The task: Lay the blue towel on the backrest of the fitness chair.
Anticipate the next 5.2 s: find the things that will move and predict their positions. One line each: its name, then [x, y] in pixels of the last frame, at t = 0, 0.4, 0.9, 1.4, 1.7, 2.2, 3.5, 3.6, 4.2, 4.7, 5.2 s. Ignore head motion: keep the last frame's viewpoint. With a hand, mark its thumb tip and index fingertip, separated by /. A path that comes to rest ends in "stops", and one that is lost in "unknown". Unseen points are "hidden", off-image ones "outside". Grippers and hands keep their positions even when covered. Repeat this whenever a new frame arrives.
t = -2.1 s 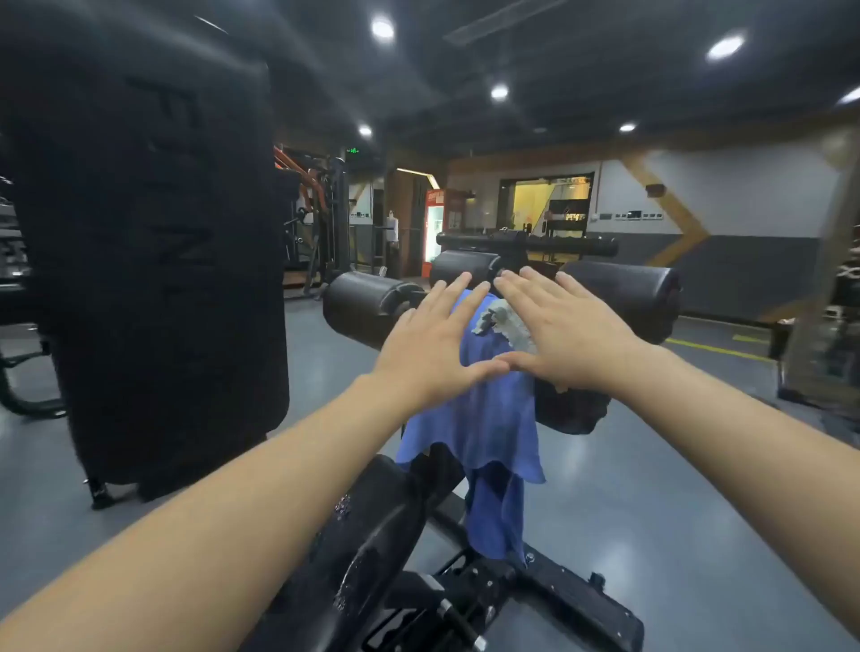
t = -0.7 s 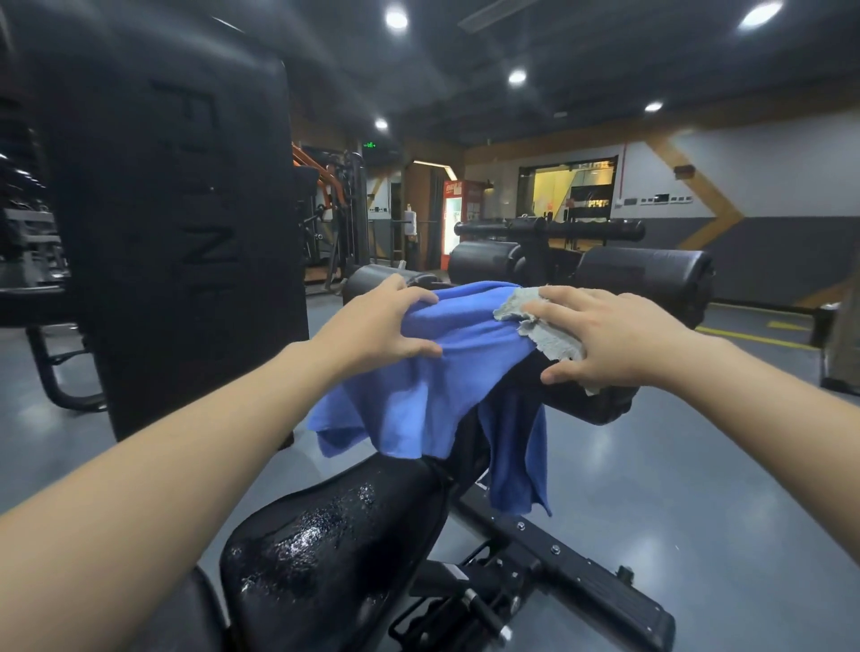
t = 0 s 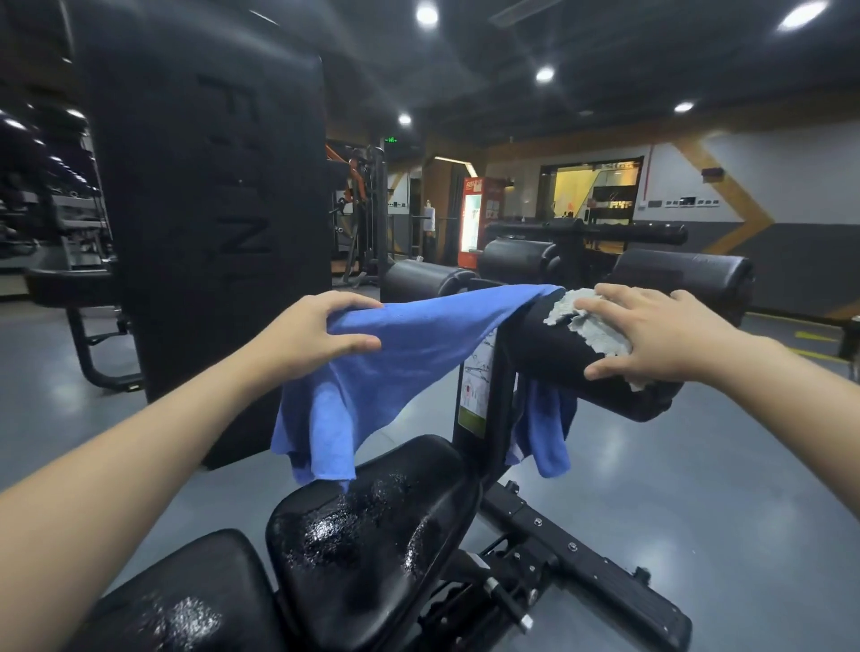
blue towel: [396, 360] [397, 373] [391, 385] [382, 393] [407, 416] [408, 392] [176, 476] [193, 501] [203, 591] [256, 609] outside
left hand: [377, 345]/[384, 310] [387, 354]/[391, 319] [386, 358]/[391, 331] [369, 361]/[373, 334] [361, 332]/[366, 317] [405, 280]/[414, 276] [19, 192]/[30, 153] [27, 240]/[35, 203] [101, 393]/[53, 398] [112, 446]/[80, 427] outside
right hand: [580, 368]/[573, 295] [525, 348]/[527, 280] [468, 332]/[467, 300] [476, 303]/[476, 303] [469, 290]/[462, 289] [416, 225]/[403, 224] [294, 230]/[279, 181] [294, 245]/[276, 217] [320, 378]/[314, 375] [393, 400]/[376, 397] [320, 314]/[266, 304]

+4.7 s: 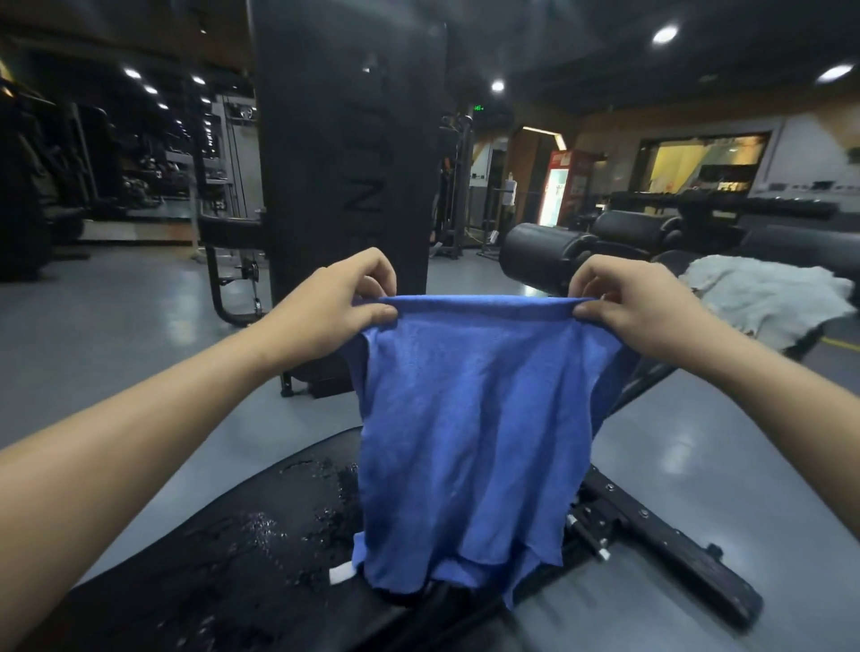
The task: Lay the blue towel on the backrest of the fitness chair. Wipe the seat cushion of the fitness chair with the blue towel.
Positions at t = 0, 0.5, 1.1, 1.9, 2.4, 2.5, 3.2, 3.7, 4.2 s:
blue towel: [477, 433] [457, 418] [426, 451] [462, 436] [496, 435] [502, 433] [480, 480] [468, 492] [459, 493]
left hand: [396, 316]/[389, 297] [330, 213]/[311, 196] [334, 291]/[319, 282] [393, 315]/[385, 308] [456, 330]/[453, 327] [464, 336]/[461, 333] [414, 421]/[416, 409] [355, 511]/[358, 497] [338, 528]/[340, 511]
right hand: [575, 312]/[572, 303] [602, 222]/[598, 207] [533, 302]/[529, 290] [538, 328]/[541, 319] [558, 350]/[557, 345] [562, 353]/[560, 350] [485, 425]/[484, 402] [459, 451]/[456, 420] [425, 453]/[421, 423]

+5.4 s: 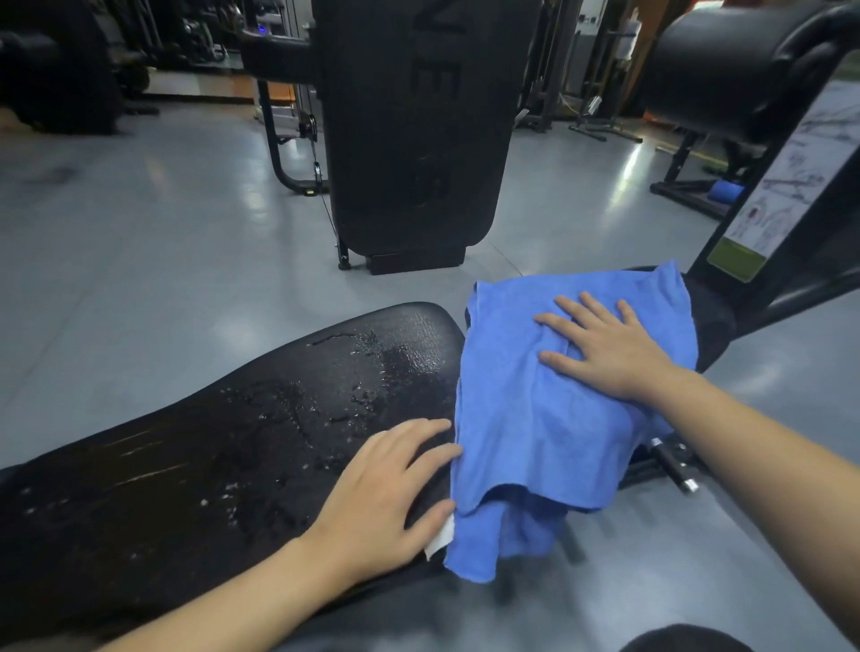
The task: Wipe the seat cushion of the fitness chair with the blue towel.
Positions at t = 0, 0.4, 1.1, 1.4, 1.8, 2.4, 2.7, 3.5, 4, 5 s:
blue towel: [558, 403] [557, 409] [550, 396] [575, 392] [605, 382] [598, 383] [584, 390] [577, 385] [540, 399] [596, 374]
left hand: [448, 498]/[454, 449] [444, 498]/[454, 451] [445, 505]/[454, 454] [441, 501]/[450, 454] [445, 501]/[452, 454] [443, 494]/[450, 449] [436, 363]/[438, 330] [461, 314]/[444, 320] stops
right hand: [544, 352]/[540, 314] [542, 392]/[536, 340] [527, 335]/[525, 301] [589, 344]/[591, 309] [618, 323]/[619, 294] [603, 328]/[606, 295] [581, 341]/[582, 302] [566, 326]/[562, 290] [538, 367]/[534, 319] [628, 322]/[638, 291]

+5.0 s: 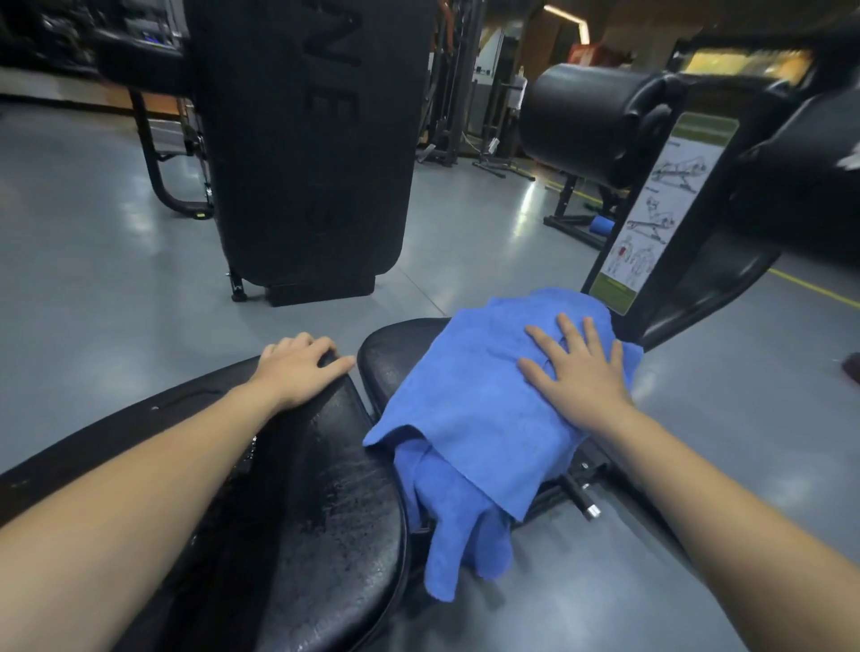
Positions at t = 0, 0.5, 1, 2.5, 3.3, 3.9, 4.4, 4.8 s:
blue towel: [497, 417] [493, 412] [457, 415] [459, 425] [509, 410] [503, 415] [476, 420] [465, 424]
left hand: [352, 356]/[336, 362] [351, 357]/[335, 362] [349, 360]/[336, 364] [335, 337]/[337, 352] stops
right hand: [523, 362]/[531, 327] [490, 323]/[490, 308] [419, 325]/[425, 312] [358, 353]/[359, 341] [487, 308]/[494, 307] [443, 318]/[447, 322] [362, 365]/[353, 348] [367, 407]/[361, 388]

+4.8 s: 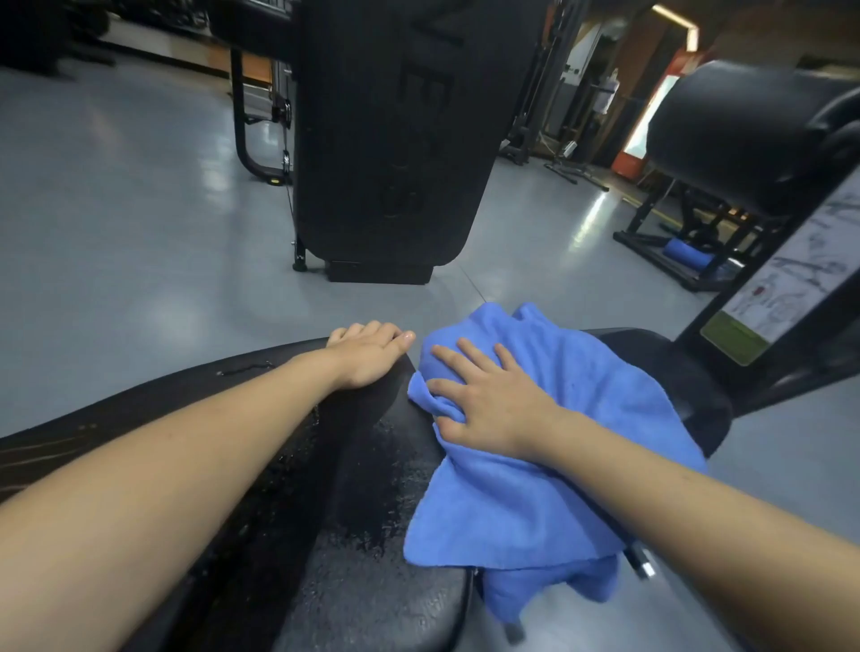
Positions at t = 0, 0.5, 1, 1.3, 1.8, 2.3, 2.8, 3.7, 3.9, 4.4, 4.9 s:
blue towel: [544, 457] [548, 492] [605, 469] [632, 437] [635, 435] [627, 432] [646, 443] [622, 444] [600, 437] [582, 441] [569, 481]
left hand: [405, 332]/[400, 339] [407, 333]/[401, 340] [408, 333]/[395, 339] [404, 334]/[390, 345] [407, 335]/[395, 346] [406, 336]/[396, 348] [407, 334]/[396, 346] [405, 336]/[396, 345] [406, 337]/[397, 344] [413, 339]/[400, 347] [469, 355]/[455, 347]
right hand: [441, 418]/[429, 390] [506, 579]/[510, 460] [605, 570]/[561, 420] [633, 497]/[599, 393] [641, 500]/[611, 389] [636, 494]/[595, 399] [660, 519]/[625, 374] [587, 343]/[607, 325] [567, 331]/[585, 331] [504, 401]/[515, 342] [485, 483]/[493, 389]

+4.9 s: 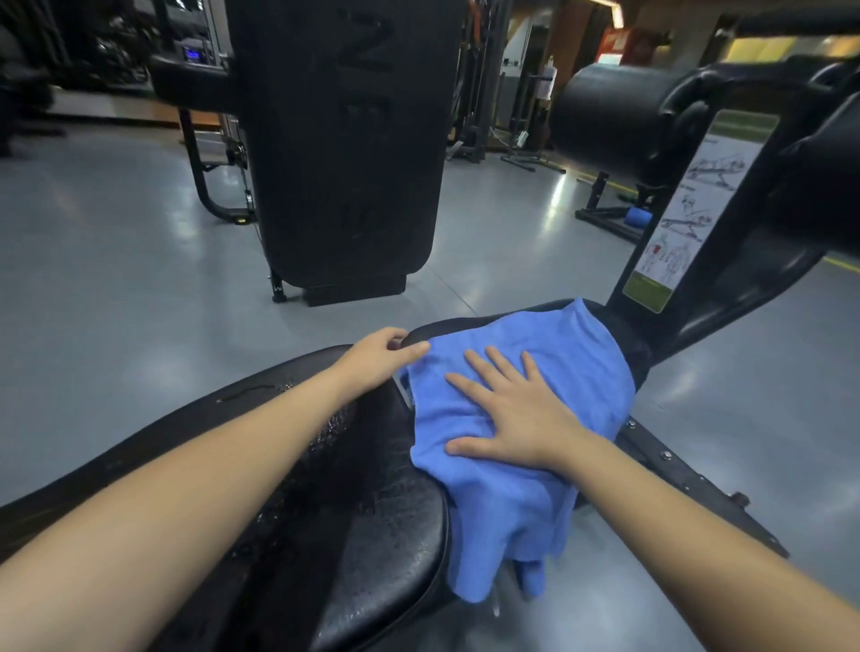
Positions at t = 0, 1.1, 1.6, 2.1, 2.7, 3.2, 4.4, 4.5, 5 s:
blue towel: [517, 430] [504, 433] [404, 449] [278, 494] [303, 496] [315, 470] [269, 589] [272, 584] [313, 506]
left hand: [425, 345]/[415, 341] [396, 381]/[417, 369] [263, 443]/[278, 424] [91, 508]/[117, 477] [343, 462]/[328, 410] [363, 442]/[352, 384] [402, 609]/[392, 497] [397, 589]/[391, 490] [356, 445]/[350, 394]
right hand: [447, 443]/[450, 369] [450, 434]/[451, 372] [393, 467]/[389, 405] [281, 505]/[285, 444] [371, 441]/[372, 383] [444, 392]/[438, 350] [440, 396]/[438, 353] [428, 402]/[425, 359] [375, 418]/[367, 375]

